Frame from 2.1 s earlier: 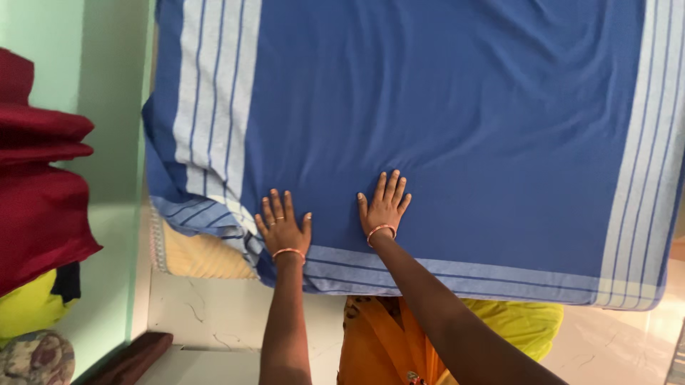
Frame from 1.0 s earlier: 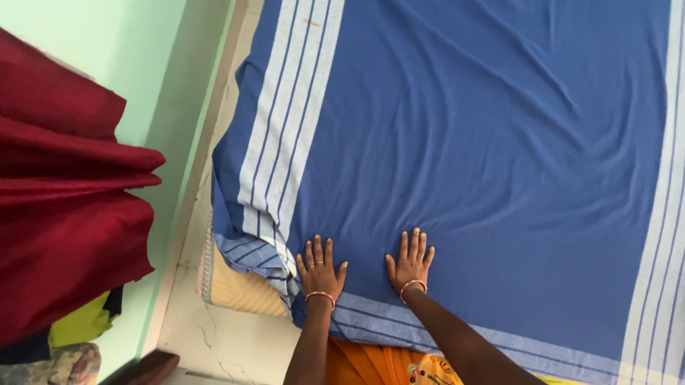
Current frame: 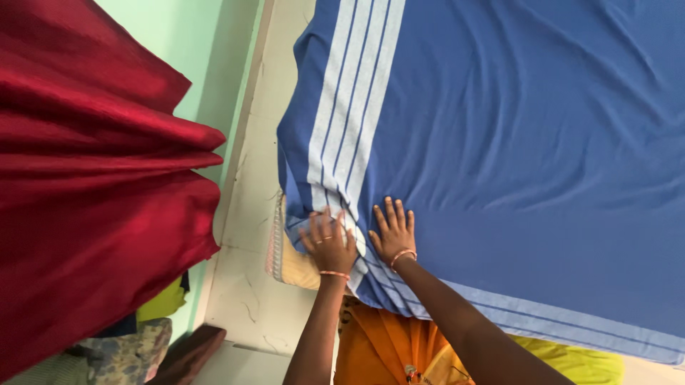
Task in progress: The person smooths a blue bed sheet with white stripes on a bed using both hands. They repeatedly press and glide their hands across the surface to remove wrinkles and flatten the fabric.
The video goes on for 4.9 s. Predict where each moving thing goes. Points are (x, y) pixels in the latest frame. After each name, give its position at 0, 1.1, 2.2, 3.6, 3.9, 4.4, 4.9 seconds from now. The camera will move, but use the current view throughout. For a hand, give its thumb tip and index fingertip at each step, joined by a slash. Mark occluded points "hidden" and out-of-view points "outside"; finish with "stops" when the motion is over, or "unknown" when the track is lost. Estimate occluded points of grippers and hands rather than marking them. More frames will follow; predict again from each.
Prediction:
blue bed sheet with white stripes: (503, 155) (488, 160) (510, 157) (516, 163) (518, 161) (519, 161) (530, 142)
left hand: (349, 229)/(340, 213) (226, 273)/(224, 275) (222, 276)/(215, 278) (265, 219)/(269, 229) (262, 226)/(262, 239) (284, 207)/(279, 204) (384, 178)/(368, 153)
right hand: (369, 231)/(376, 205) (310, 277)/(305, 248) (392, 247)/(398, 217) (389, 244)/(398, 217) (384, 248)/(393, 220) (390, 248)/(399, 222) (456, 186)/(477, 164)

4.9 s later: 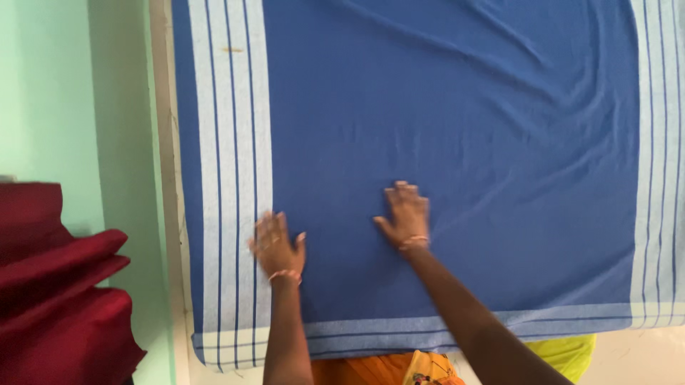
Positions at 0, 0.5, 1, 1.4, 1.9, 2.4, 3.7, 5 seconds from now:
blue bed sheet with white stripes: (433, 160) (426, 154) (415, 117) (413, 98) (424, 119) (431, 136) (419, 166) (420, 167)
left hand: (301, 233)/(277, 213) (209, 248)/(171, 254) (253, 95)/(223, 73) (248, 99)/(216, 77) (248, 109)/(219, 91) (231, 223)/(198, 219) (188, 302)/(186, 308) (196, 302)/(182, 306)
right hand: (376, 220)/(391, 191) (537, 215)/(568, 222) (417, 123)/(444, 110) (412, 126)/(440, 115) (412, 123)/(439, 109) (422, 185)/(439, 163) (562, 291)/(559, 305) (579, 336)/(586, 349)

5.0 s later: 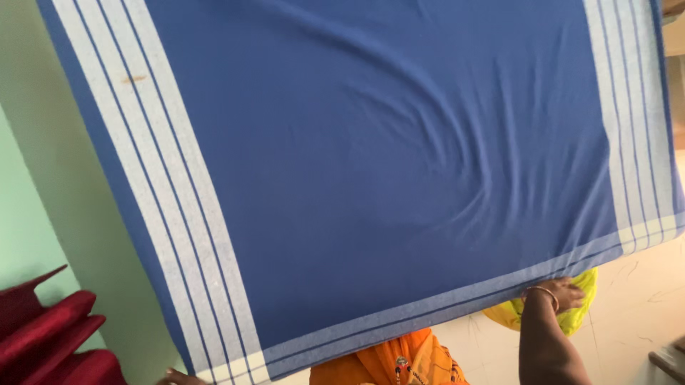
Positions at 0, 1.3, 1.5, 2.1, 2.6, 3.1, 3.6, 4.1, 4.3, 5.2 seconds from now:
blue bed sheet with white stripes: (375, 150) (413, 126) (411, 137) (406, 134) (438, 145) (418, 125) (421, 134) (474, 148) (470, 144) (456, 147)
left hand: (180, 347)/(168, 354) (390, 198)/(370, 180) (403, 197)/(378, 181) (498, 240)/(476, 215) (515, 214)/(491, 201) (499, 217)/(476, 204) (510, 218)/(486, 209) (537, 211)/(516, 211) (533, 212)/(513, 212) (532, 209)/(510, 209)
right hand: (572, 280)/(582, 291) (570, 200)/(602, 190) (569, 199)/(601, 188) (560, 196)/(587, 182) (565, 207)/(583, 174) (569, 168)/(586, 139) (561, 167)/(577, 138) (601, 155)/(590, 127) (603, 138)/(602, 106) (584, 136)/(587, 104)

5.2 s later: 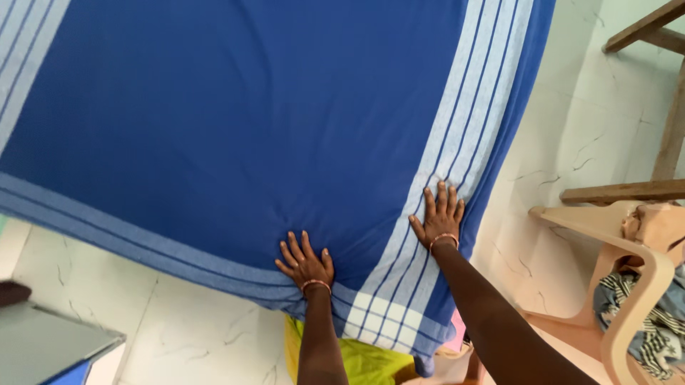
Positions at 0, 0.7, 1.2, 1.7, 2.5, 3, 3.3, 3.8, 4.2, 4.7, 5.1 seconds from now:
blue bed sheet with white stripes: (278, 134) (314, 147) (301, 156) (321, 133) (326, 149) (331, 115) (333, 88) (336, 87) (339, 84) (330, 68) (322, 61)
left hand: (325, 250)/(303, 232) (380, 281)/(349, 274) (379, 279)/(350, 271) (364, 314)/(343, 337) (370, 349)/(377, 348) (405, 218)/(372, 222) (436, 193)/(383, 213) (427, 196)/(376, 218) (426, 195)/(376, 217) (425, 199)/(376, 220) (426, 210)/(382, 231)
right hand: (411, 214)/(428, 186) (414, 219)/(428, 187) (408, 217)/(424, 186) (416, 232)/(418, 197) (438, 274)/(437, 266) (435, 226)/(418, 202) (467, 130)/(455, 98) (444, 146)/(428, 120) (454, 100)/(444, 69) (446, 50)/(452, 18) (384, 72)/(370, 42)

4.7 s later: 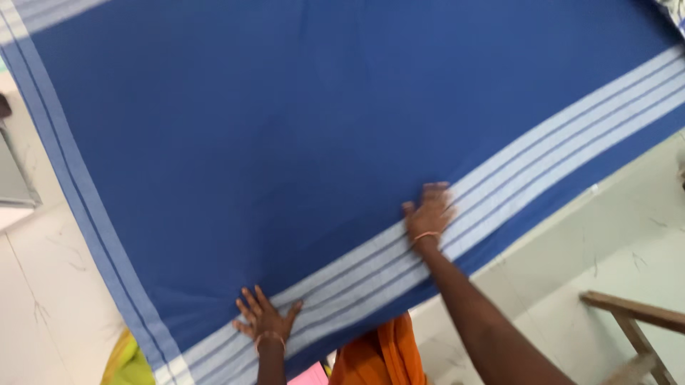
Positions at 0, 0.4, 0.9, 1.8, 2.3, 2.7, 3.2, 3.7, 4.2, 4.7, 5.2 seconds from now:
blue bed sheet with white stripes: (310, 150) (316, 138) (312, 129) (336, 84) (346, 84) (370, 91) (367, 103) (362, 111) (373, 112) stops
left hand: (302, 302)/(254, 286) (301, 310)/(256, 298) (291, 187)/(268, 174) (312, 72)/(289, 54) (202, 115)/(170, 108) (175, 229)/(148, 250) (323, 97)/(297, 79) (336, 170)/(319, 151) (376, 189)/(353, 172) (415, 236)/(402, 216) (429, 282)/(425, 253)
right hand: (407, 205)/(430, 186) (346, 184)/(356, 155) (471, 163)/(505, 159) (413, 90)/(438, 74) (443, 89)/(470, 76) (477, 67)/(508, 55) (458, 68)/(487, 54) (435, 97)/(455, 76) (531, 140)/(561, 128) (534, 160)/(555, 141) (570, 171)/(586, 173)

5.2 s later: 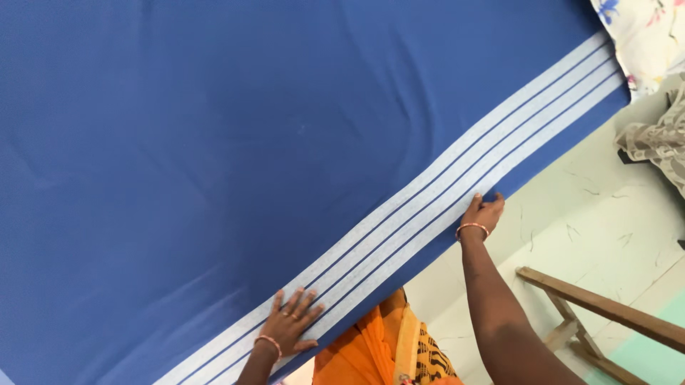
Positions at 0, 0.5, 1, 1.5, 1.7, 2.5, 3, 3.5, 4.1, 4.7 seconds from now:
blue bed sheet with white stripes: (252, 150) (246, 139) (266, 128) (305, 98) (322, 89) (333, 88) (322, 90) (305, 75) (319, 76) (340, 51)
left hand: (320, 343)/(322, 304) (369, 302)/(367, 302) (400, 293)/(391, 291) (444, 241)/(440, 241) (444, 249)/(439, 248) (480, 221)/(474, 219) (463, 149)/(455, 125) (445, 198)/(442, 172) (447, 197)/(440, 177) (374, 45)/(354, 29)
right hand: (477, 196)/(494, 196) (484, 199)/(487, 208) (492, 197)/(490, 206) (538, 166)/(530, 177) (541, 172)/(532, 184) (584, 134)/(574, 146) (490, 106)/(520, 95) (461, 135)/(485, 115) (419, 41)/(434, 11) (589, 76)/(622, 73)

